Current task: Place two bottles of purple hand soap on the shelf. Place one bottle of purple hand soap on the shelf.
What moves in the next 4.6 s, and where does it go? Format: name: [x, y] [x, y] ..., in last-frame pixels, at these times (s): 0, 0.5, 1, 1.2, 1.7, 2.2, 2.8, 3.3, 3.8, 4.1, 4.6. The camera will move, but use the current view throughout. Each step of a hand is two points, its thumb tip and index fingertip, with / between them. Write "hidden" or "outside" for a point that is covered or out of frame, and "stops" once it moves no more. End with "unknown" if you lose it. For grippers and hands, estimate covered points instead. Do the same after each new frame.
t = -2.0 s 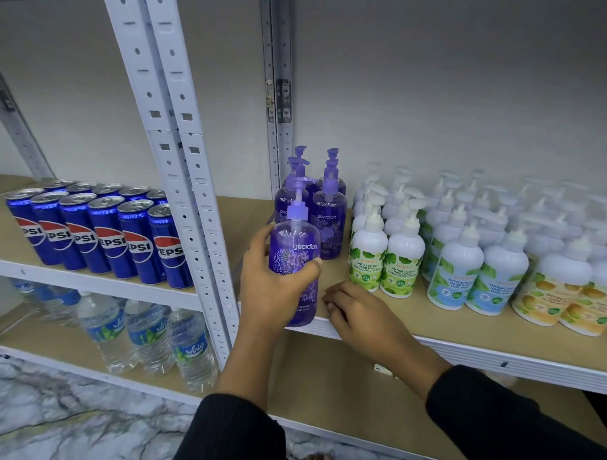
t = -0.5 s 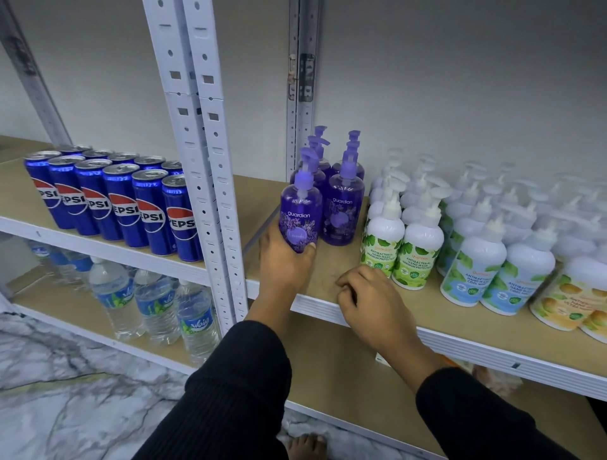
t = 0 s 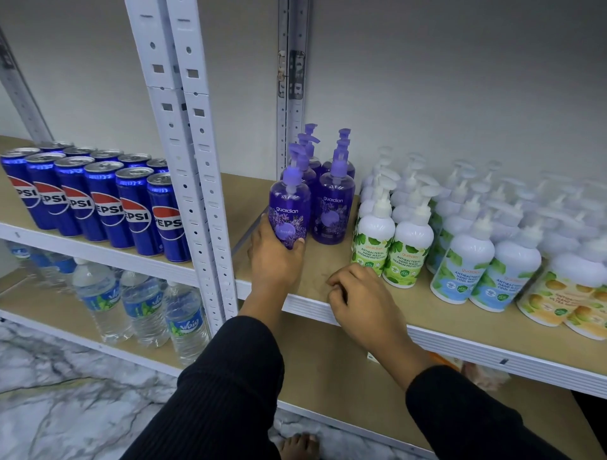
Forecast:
purple hand soap pump bottle: hidden hidden hidden hidden outside outside outside outside outside [513, 305] [453, 312]
left hand: [304, 240]/[271, 217] [312, 251]/[283, 244] [489, 342]/[474, 323] outside outside outside outside outside [511, 318]/[513, 321] [397, 304]/[398, 309] [362, 304]/[358, 308]
right hand: [338, 288]/[331, 286] [345, 289]/[338, 290] [599, 368]/[585, 369] outside outside outside outside outside outside [491, 269]/[488, 257] [435, 299]/[421, 280]

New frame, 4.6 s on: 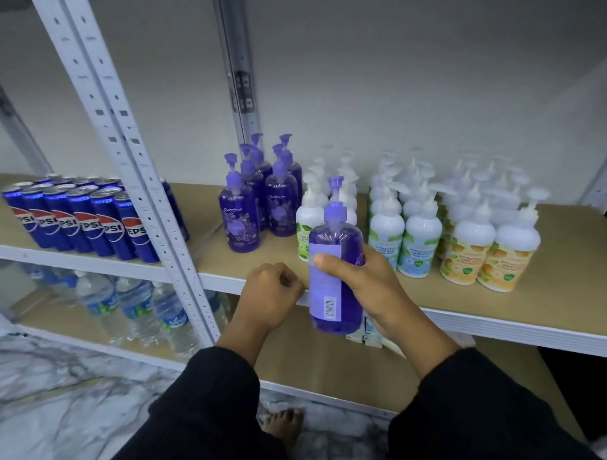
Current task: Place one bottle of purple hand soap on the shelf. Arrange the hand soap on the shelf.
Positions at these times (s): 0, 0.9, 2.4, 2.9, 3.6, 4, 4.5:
purple hand soap pump bottle: [336, 272] [282, 261] [271, 216] [275, 214] [274, 214] [270, 208] [270, 208]
left hand: [297, 281]/[294, 285] [258, 272]/[253, 272] [243, 270]/[245, 268] [243, 270]/[246, 269] [237, 273]/[239, 289] [301, 280]/[300, 276] [463, 236]/[460, 237]
right hand: [318, 264]/[321, 252] [259, 262]/[285, 236] [255, 243]/[286, 219] [262, 245]/[294, 220] [262, 249]/[290, 224] [321, 249]/[318, 244] [503, 223]/[489, 220]

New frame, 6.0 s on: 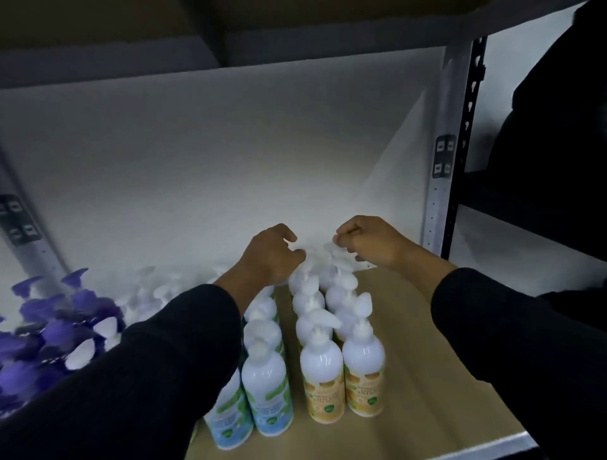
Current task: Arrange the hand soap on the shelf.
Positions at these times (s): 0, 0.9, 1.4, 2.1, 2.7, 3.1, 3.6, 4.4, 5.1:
left hand: [303, 248]/[295, 239] [308, 248]/[304, 248] [304, 244]/[296, 238] [309, 262]/[302, 259] [304, 268]/[312, 262] [313, 259]/[296, 259] [321, 277]/[303, 282] [316, 287]/[315, 281] [330, 295]/[316, 274]
right hand: [335, 238]/[337, 235] [338, 253]/[330, 248] [346, 245]/[352, 237] [343, 265]/[344, 263] [349, 261]/[340, 260] [366, 263]/[358, 256] [351, 285]/[338, 270] [344, 286]/[354, 278] [368, 307]/[365, 296]

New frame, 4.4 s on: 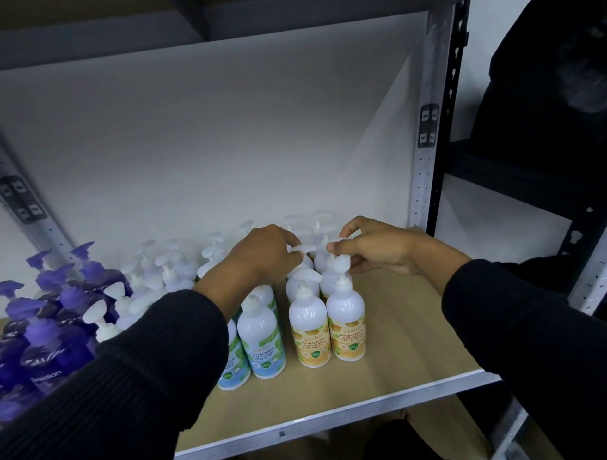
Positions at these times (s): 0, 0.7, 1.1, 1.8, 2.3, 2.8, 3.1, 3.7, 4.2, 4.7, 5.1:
left hand: [301, 250]/[301, 246] [310, 253]/[299, 236] [304, 276]/[305, 260] [309, 270]/[299, 261] [311, 280]/[296, 254] [205, 298]/[202, 279] [200, 299]/[202, 276] [212, 288]/[204, 280] [207, 275]/[191, 265] [213, 260]/[203, 260] [208, 261]/[209, 255]
right hand: [327, 248]/[337, 242] [346, 264]/[345, 255] [345, 269]/[337, 249] [342, 272]/[348, 259] [339, 272]/[350, 255] [265, 276]/[270, 255] [240, 282]/[248, 270] [256, 268]/[240, 270] [255, 259]/[242, 258] [248, 255]/[231, 249] [241, 261]/[243, 249]

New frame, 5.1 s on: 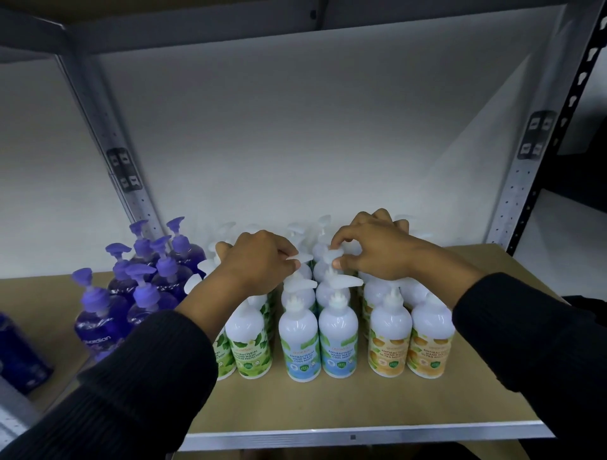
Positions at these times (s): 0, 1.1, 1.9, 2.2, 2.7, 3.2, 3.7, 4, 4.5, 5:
left hand: [297, 252]/[295, 246] [301, 234]/[286, 231] [291, 236]/[295, 231] [291, 236]/[295, 230] [292, 221]/[298, 214] [299, 218]/[296, 217] [301, 217]/[295, 216] [296, 213]/[293, 211] [215, 235]/[213, 238] [208, 279]/[183, 282]
right hand: [330, 257]/[329, 245] [326, 233]/[333, 226] [334, 232]/[325, 230] [335, 232]/[323, 231] [330, 217]/[322, 207] [325, 217]/[327, 213] [321, 216]/[329, 216] [326, 203]/[339, 213] [280, 230]/[281, 237] [233, 282]/[233, 264]

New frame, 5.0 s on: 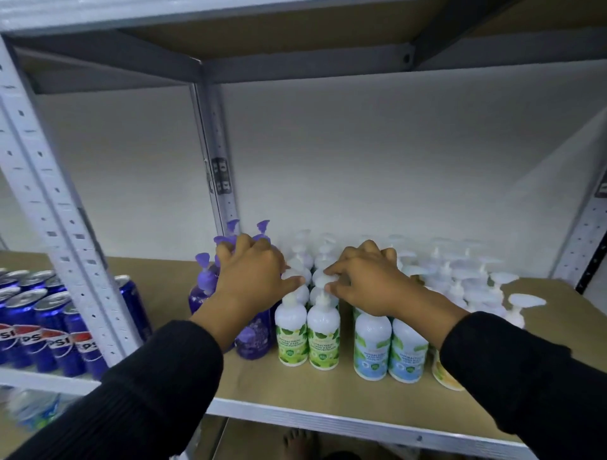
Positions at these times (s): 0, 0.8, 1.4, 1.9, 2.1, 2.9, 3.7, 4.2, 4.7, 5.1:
left hand: [305, 273]/[280, 274] [290, 275]/[298, 268] [287, 255]/[295, 246] [300, 260]/[302, 252] [303, 260]/[299, 251] [304, 240]/[291, 233] [301, 244]/[305, 239] [301, 242]/[304, 239] [307, 231]/[297, 230] [301, 232]/[308, 226]
right hand: [325, 279]/[321, 265] [318, 280]/[327, 273] [328, 257]/[332, 254] [327, 259]/[323, 256] [334, 258]/[324, 256] [335, 243]/[332, 237] [321, 246]/[331, 242] [321, 245]/[333, 245] [324, 233]/[330, 231] [330, 231]/[327, 231]

